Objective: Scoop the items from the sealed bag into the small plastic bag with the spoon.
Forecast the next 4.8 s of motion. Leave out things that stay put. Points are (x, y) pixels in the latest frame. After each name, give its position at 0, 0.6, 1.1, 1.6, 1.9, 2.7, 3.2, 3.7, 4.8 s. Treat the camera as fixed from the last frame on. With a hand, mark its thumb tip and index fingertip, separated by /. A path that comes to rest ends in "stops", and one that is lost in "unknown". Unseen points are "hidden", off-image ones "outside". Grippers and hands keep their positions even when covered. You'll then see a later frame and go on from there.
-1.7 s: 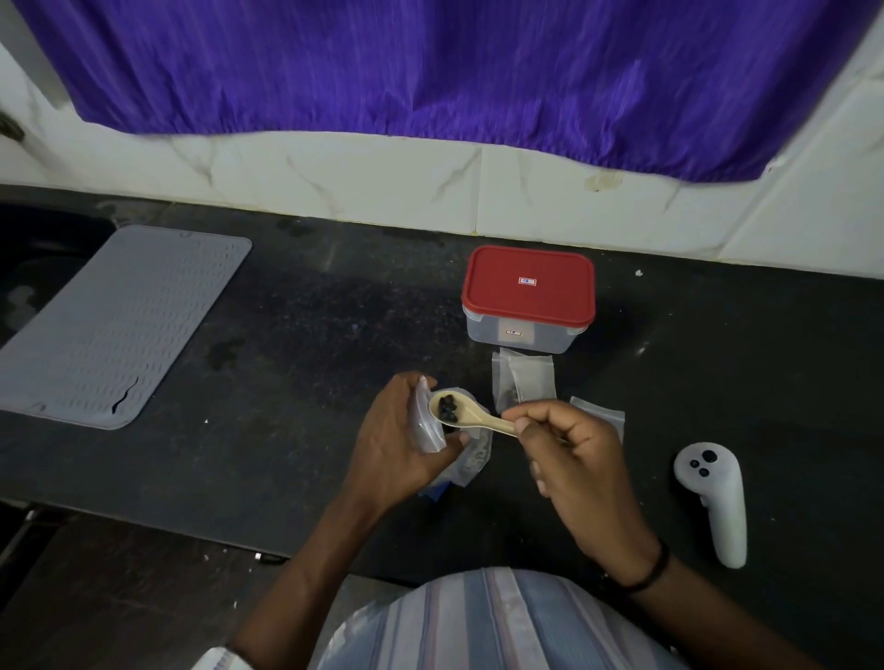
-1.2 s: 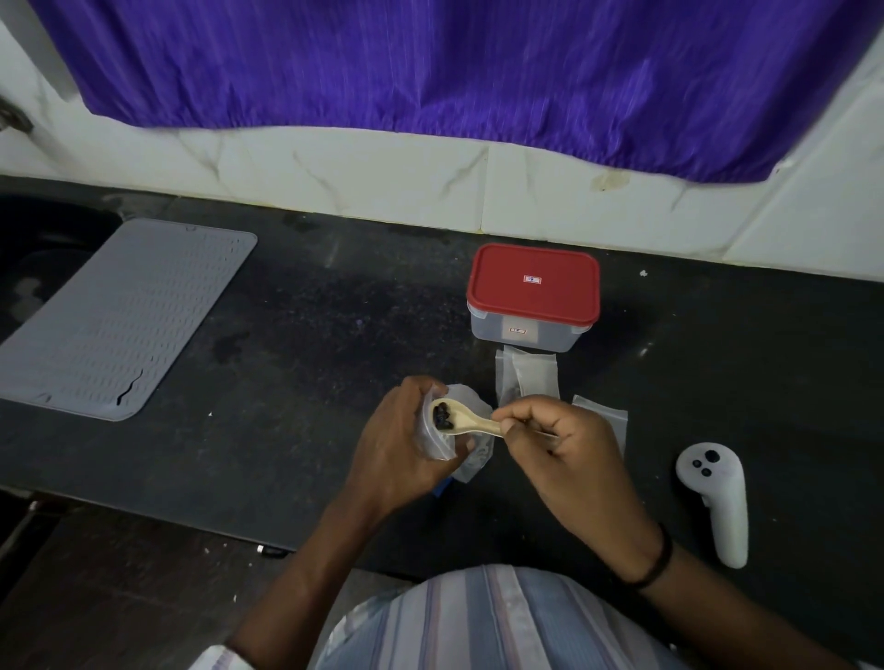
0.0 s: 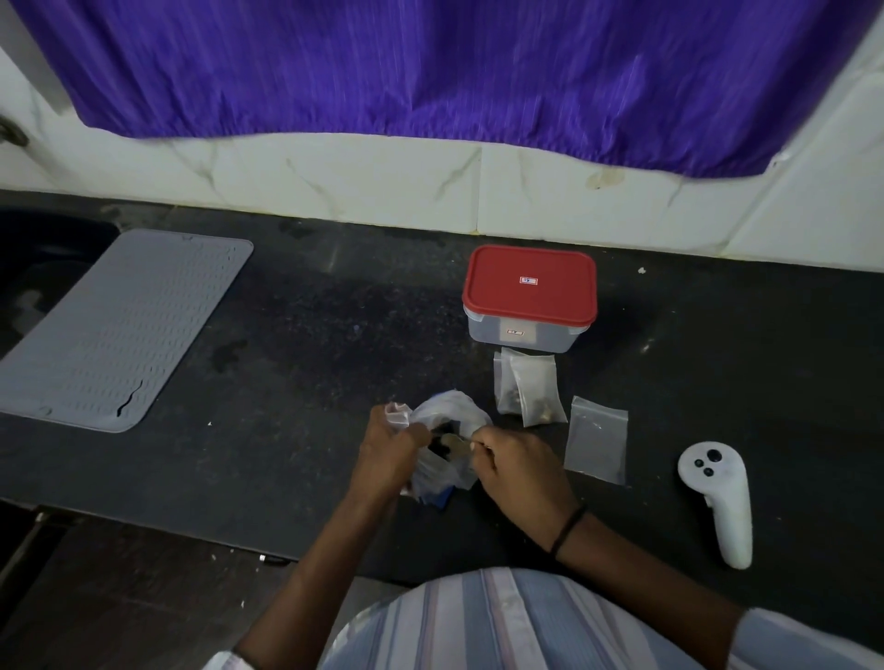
small wooden spoon: (466, 446) (486, 439) (490, 418) (429, 434) (490, 409) (471, 429) (474, 443) (495, 436) (472, 455)
small clear plastic bag: (398, 416) (398, 412) (416, 427) (424, 436) (404, 424) (414, 430) (404, 423) (398, 437) (386, 428)
left hand: (424, 429)/(412, 412) (431, 428)/(409, 403) (452, 433)/(422, 401) (457, 449)/(433, 414) (433, 428)/(408, 409) (443, 429)/(407, 417) (438, 432)/(409, 419) (440, 434)/(405, 410) (371, 409)/(379, 396)
right hand: (472, 441)/(476, 451) (508, 437)/(496, 442) (529, 412)/(513, 420) (474, 454)/(455, 446) (521, 416)/(509, 409) (473, 467)/(478, 462) (483, 442)/(471, 441) (530, 436)/(513, 436) (498, 467)/(488, 459)

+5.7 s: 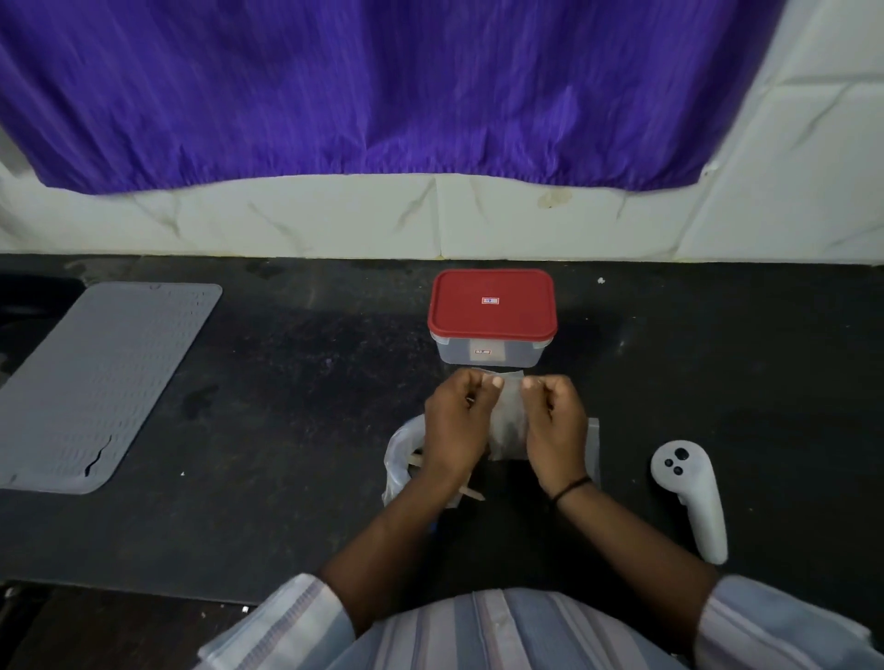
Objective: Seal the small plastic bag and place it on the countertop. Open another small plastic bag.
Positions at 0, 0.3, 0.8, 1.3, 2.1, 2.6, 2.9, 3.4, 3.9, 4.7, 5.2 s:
small clear plastic bag: (593, 449) (593, 449) (593, 449) (584, 444) (545, 448) (472, 489) (439, 507) (409, 501) (399, 499) (411, 513) (354, 459)
left hand: (493, 378)/(497, 395) (500, 378)/(484, 393) (506, 378)/(477, 376) (513, 381)/(478, 376) (562, 498)/(523, 401) (529, 515)/(500, 427) (493, 511)/(467, 426) (468, 511)/(448, 431) (457, 506)/(438, 438) (446, 518)/(441, 467) (390, 456)/(366, 433)
right hand: (530, 381)/(525, 390) (533, 378)/(530, 390) (554, 386)/(553, 386) (581, 434)/(598, 412) (553, 451)/(553, 437) (512, 477)/(496, 479) (490, 495)/(466, 490) (458, 488)/(442, 504) (441, 489)/(397, 491) (423, 516)/(408, 547) (466, 491)/(474, 456)

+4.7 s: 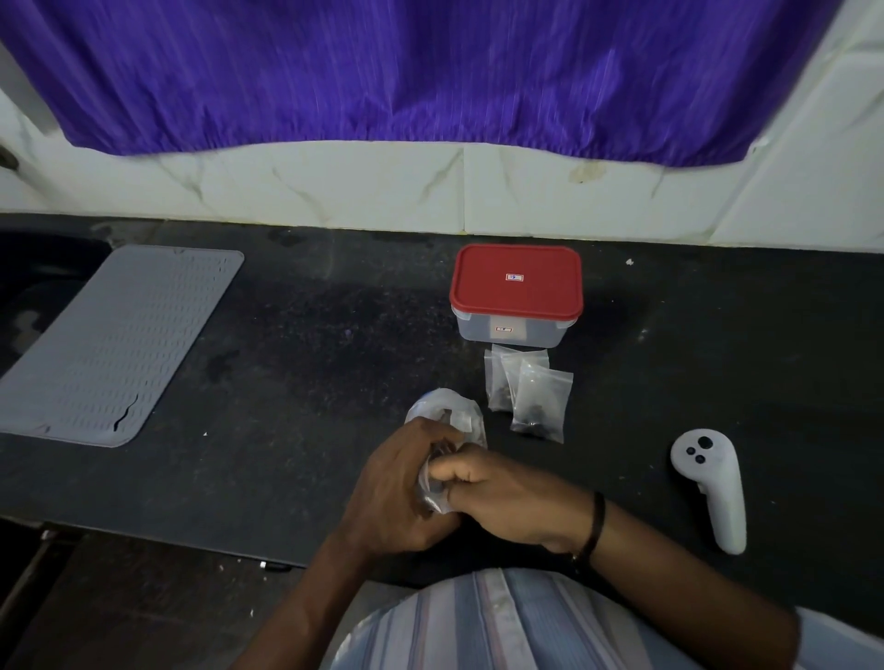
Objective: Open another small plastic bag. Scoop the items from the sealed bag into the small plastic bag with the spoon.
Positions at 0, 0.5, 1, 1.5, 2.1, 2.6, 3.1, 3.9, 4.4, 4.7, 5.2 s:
small wooden spoon: (484, 442) (484, 442) (474, 431) (471, 436) (480, 440) (482, 410) (451, 432) (467, 437) (460, 444) (462, 446) (479, 438)
small clear plastic bag: (437, 481) (374, 429) (392, 424) (383, 418) (380, 421) (404, 438) (419, 447) (375, 432) (371, 439) (365, 439) (363, 436)
left hand: (463, 491)/(459, 441) (410, 426)/(386, 403) (426, 423)/(389, 412) (417, 439)/(410, 422) (412, 436)/(385, 413) (435, 441)/(410, 411) (454, 438)/(445, 416) (416, 424)/(379, 419) (411, 452)/(386, 435) (412, 455)/(384, 436) (414, 439)/(375, 421)
right hand: (441, 487)/(425, 515) (483, 466)/(492, 433) (477, 443)/(467, 438) (469, 447)/(468, 463) (496, 450)/(478, 448) (530, 414)/(505, 415) (493, 425)/(471, 425) (491, 434)/(481, 437) (463, 447)/(470, 467) (470, 449)/(457, 456) (514, 445)/(497, 446)

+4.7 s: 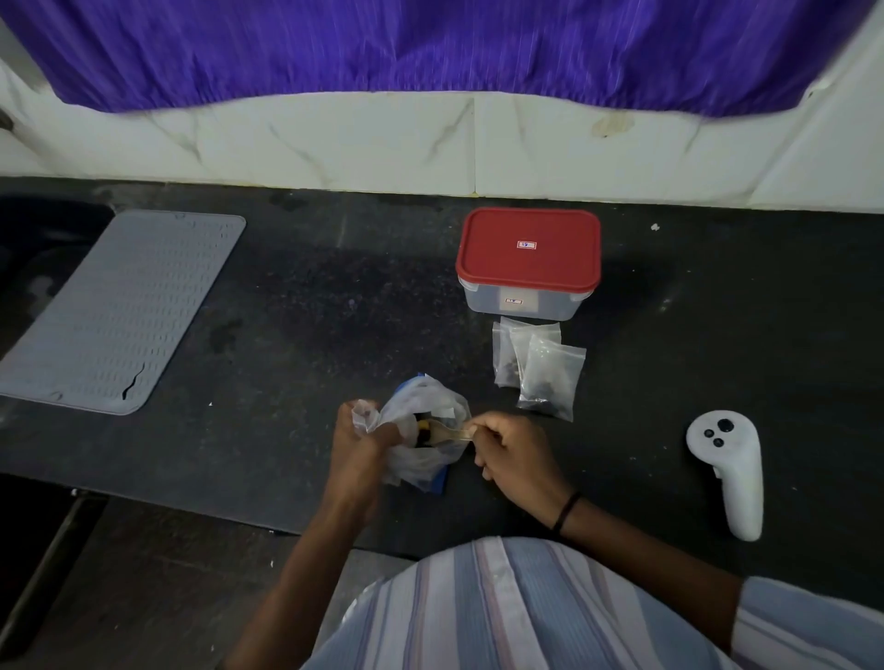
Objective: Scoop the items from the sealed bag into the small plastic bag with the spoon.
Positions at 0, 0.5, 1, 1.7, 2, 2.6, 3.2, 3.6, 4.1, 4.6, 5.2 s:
small wooden spoon: (457, 434) (485, 429) (447, 413) (437, 413) (467, 415) (445, 431) (450, 436) (452, 437) (470, 435) (479, 426) (424, 447)
small clear plastic bag: (365, 416) (360, 413) (391, 430) (381, 432) (369, 423) (379, 420) (365, 422) (363, 420) (373, 425) (373, 425) (411, 440)
left hand: (412, 433)/(385, 412) (414, 417)/(375, 397) (430, 424)/(399, 390) (418, 427)/(386, 405) (407, 414)/(373, 402) (406, 419)/(373, 404) (397, 428)/(373, 405) (395, 424)/(365, 404) (400, 426)/(364, 407) (415, 421)/(365, 403) (449, 442)/(405, 395)
right hand: (474, 427)/(460, 434) (520, 424)/(502, 425) (489, 399)/(465, 407) (476, 425)/(463, 412) (489, 410)/(478, 405) (459, 423)/(464, 440) (468, 432)/(454, 437) (468, 432)/(459, 445) (496, 435)/(480, 438) (514, 423)/(495, 429) (452, 470)/(436, 452)

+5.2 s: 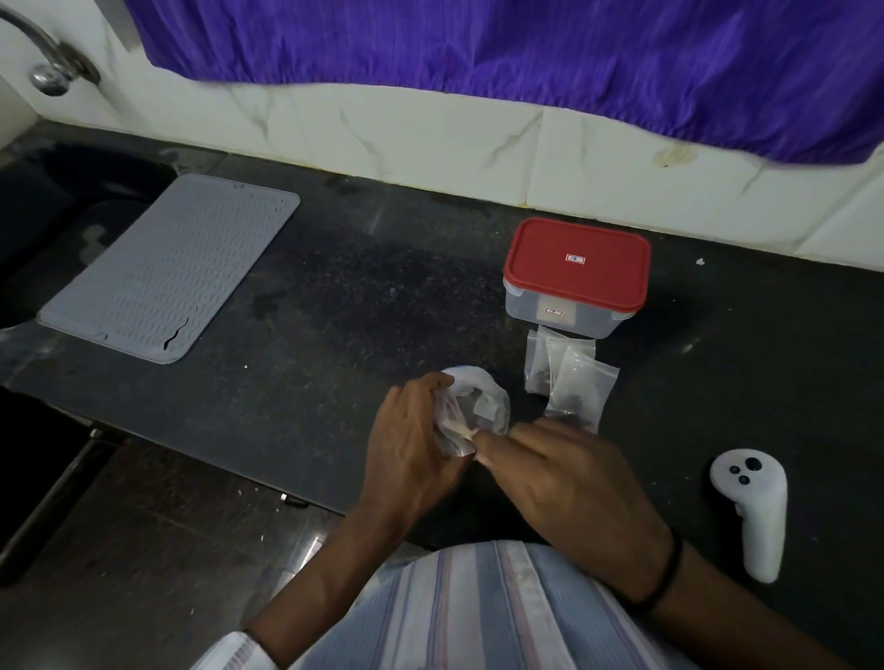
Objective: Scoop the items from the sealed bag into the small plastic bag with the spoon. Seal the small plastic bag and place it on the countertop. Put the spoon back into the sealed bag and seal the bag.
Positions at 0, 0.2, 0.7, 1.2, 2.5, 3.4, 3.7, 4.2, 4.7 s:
small wooden spoon: (464, 432) (464, 428) (478, 420) (502, 453) (502, 453) (513, 423) (517, 431) (524, 444) (532, 458)
small clear plastic bag: (450, 424) (437, 423) (428, 416) (595, 387) (624, 398) (597, 416) stops
large clear bag with blue zipper: (479, 406) (479, 406) (479, 406) (479, 406) (479, 406) (479, 406) (473, 395) (453, 395) (464, 399)
left hand: (484, 434)/(445, 383) (478, 428)/(442, 383) (392, 385)/(411, 373) (493, 378)/(499, 390) (575, 357)/(556, 350) (433, 442)/(434, 438) (437, 429)/(440, 428) (423, 434)/(421, 440) (393, 400)/(392, 389)
right hand: (489, 458)/(476, 439) (506, 443)/(483, 426) (510, 448)/(492, 425) (535, 422)/(523, 407) (611, 378)/(613, 368) (537, 409)/(521, 408) (480, 439)/(473, 435) (498, 404)/(497, 408) (527, 365)/(518, 367)

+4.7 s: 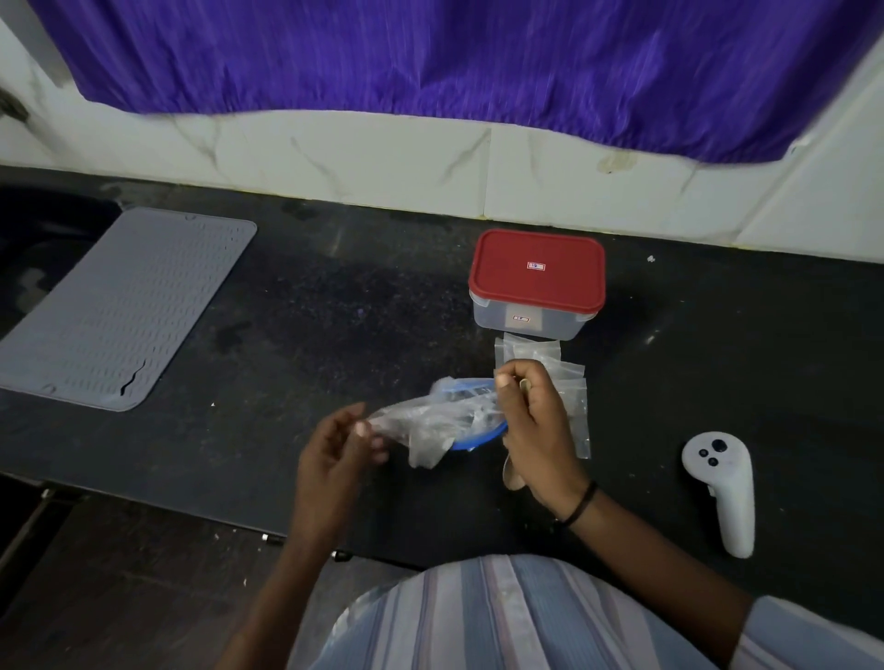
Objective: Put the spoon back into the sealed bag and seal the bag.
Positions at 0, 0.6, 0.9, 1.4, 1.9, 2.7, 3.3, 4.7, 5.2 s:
small wooden spoon: (514, 467) hidden hidden hidden hidden hidden hidden (544, 450) (525, 465)
large clear bag with blue zipper: (442, 419) (432, 423) (428, 427) (448, 421) (428, 414) (451, 472) (443, 465) (439, 424) (430, 454)
left hand: (371, 424)/(369, 413) (409, 453)/(400, 432) (386, 435)/(390, 421) (413, 405)/(424, 427) (396, 413)/(412, 410) (377, 420)/(399, 432) (363, 429)/(378, 461) (363, 457)/(359, 440) (397, 402)/(399, 444)
right hand: (500, 374)/(491, 378) (437, 467)/(456, 421) (461, 437)/(458, 437) (500, 406)/(493, 400) (459, 439)/(473, 446) (496, 409)/(506, 433) (480, 380)/(508, 396) (523, 359)/(521, 353) (485, 377)/(474, 384)

